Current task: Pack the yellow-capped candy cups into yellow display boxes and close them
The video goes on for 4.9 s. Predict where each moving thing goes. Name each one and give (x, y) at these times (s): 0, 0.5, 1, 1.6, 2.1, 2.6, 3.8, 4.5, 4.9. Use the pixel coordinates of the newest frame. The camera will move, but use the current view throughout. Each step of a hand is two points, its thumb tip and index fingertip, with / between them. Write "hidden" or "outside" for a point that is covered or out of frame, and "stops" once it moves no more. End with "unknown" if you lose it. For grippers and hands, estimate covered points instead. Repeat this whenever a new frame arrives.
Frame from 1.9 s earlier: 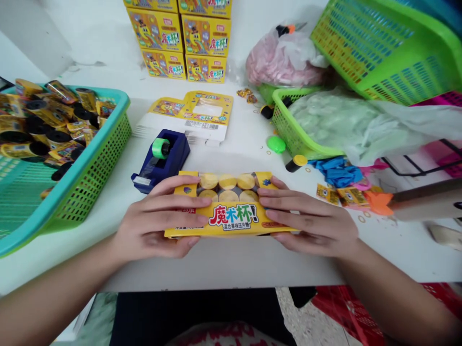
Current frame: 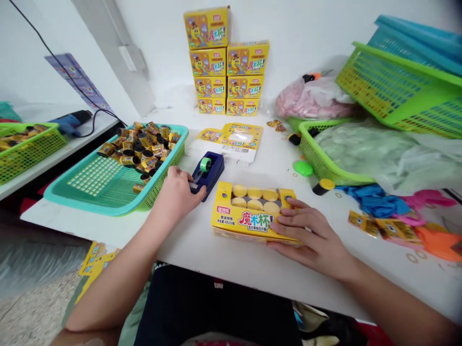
left hand: (203, 187)/(191, 179) (203, 186)/(192, 178) (183, 171)/(184, 175) (188, 174)/(186, 182) (198, 179)/(186, 188) (193, 177)/(194, 187) (188, 183)/(193, 189) (193, 192)/(194, 197) (190, 192)/(191, 200)

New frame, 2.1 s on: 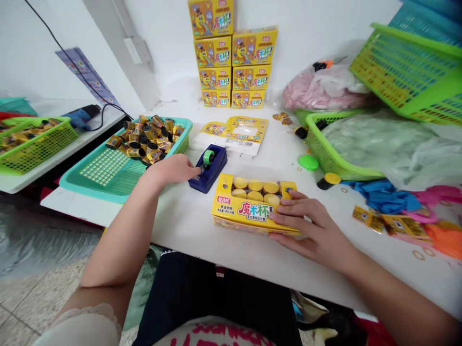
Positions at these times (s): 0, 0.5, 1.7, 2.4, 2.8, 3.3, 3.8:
yellow display box filled with candy cups: (254, 205) (254, 205) (255, 205) (255, 205) (256, 207) (249, 214) (249, 214)
piece of clear tape: hidden hidden hidden (192, 188) (193, 195) (237, 294) (255, 257)
left hand: (200, 171)/(188, 180) (195, 169)/(196, 179) (191, 174)/(195, 180) (195, 183)/(197, 188) (192, 183)/(193, 191) (243, 298)/(232, 301) (264, 266)/(249, 267)
right hand: (276, 231)/(272, 217) (277, 230)/(272, 218) (277, 229)/(271, 216) (277, 228)/(271, 216) (278, 227)/(272, 216) (242, 306)/(233, 298) (263, 260)/(258, 238)

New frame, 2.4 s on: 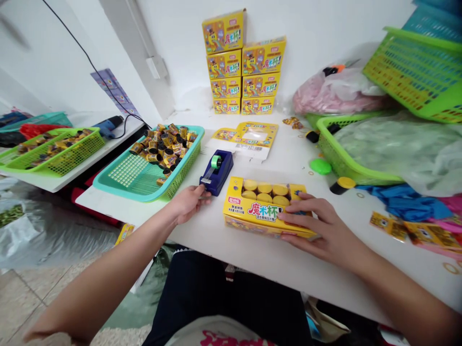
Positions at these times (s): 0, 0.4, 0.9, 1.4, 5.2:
yellow display box filled with candy cups: (265, 207) (269, 202) (265, 23) stops
piece of clear tape: (204, 190) (205, 197) (248, 284) (265, 254) hidden
left hand: (207, 186)/(209, 190) (205, 186)/(206, 193) (253, 290)/(243, 292) (274, 264)/(259, 264) unknown
right hand: (288, 230)/(281, 218) (289, 230)/(282, 217) (253, 293)/(245, 284) (273, 257)/(268, 237) (258, 135)/(260, 129)

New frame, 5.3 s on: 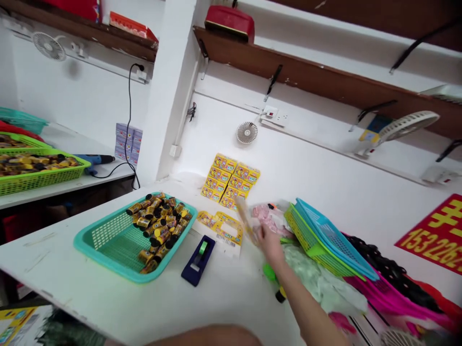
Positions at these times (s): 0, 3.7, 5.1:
empty yellow folding display box: (247, 221) outside outside
left hand: (260, 344)/(264, 332) outside/(225, 335) outside/(217, 323)
right hand: (253, 230)/(255, 227) outside outside

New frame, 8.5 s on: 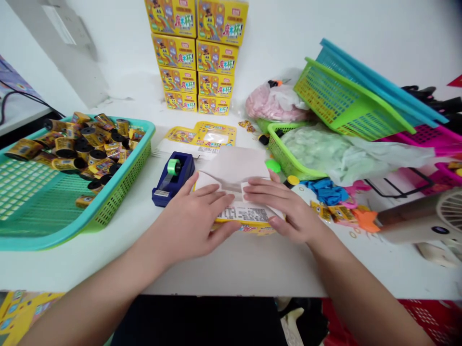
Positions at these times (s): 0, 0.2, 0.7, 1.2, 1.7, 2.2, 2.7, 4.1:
empty yellow folding display box: (235, 197) (236, 198) (246, 204) (252, 213) (250, 214) (249, 216) (251, 214) (273, 190)
left hand: (235, 225)/(238, 202) (238, 229)/(239, 203) (233, 230)/(221, 171) (232, 232)/(229, 221) (233, 232)/(228, 223) stops
right hand: (268, 218)/(247, 196) (263, 225)/(244, 200) (263, 164)/(250, 158) (250, 184)/(230, 174) (245, 201)/(227, 183) (239, 195)/(225, 178) (239, 201)/(235, 189) (342, 191)/(305, 155)

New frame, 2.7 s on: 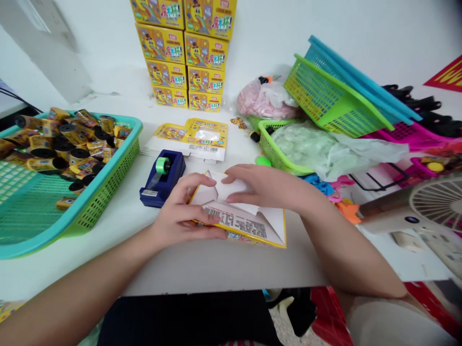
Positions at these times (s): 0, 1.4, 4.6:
empty yellow folding display box: (240, 211) (261, 187) (232, 196)
right hand: (228, 198)/(225, 187) (324, 187)/(292, 152) (245, 223)/(253, 184)

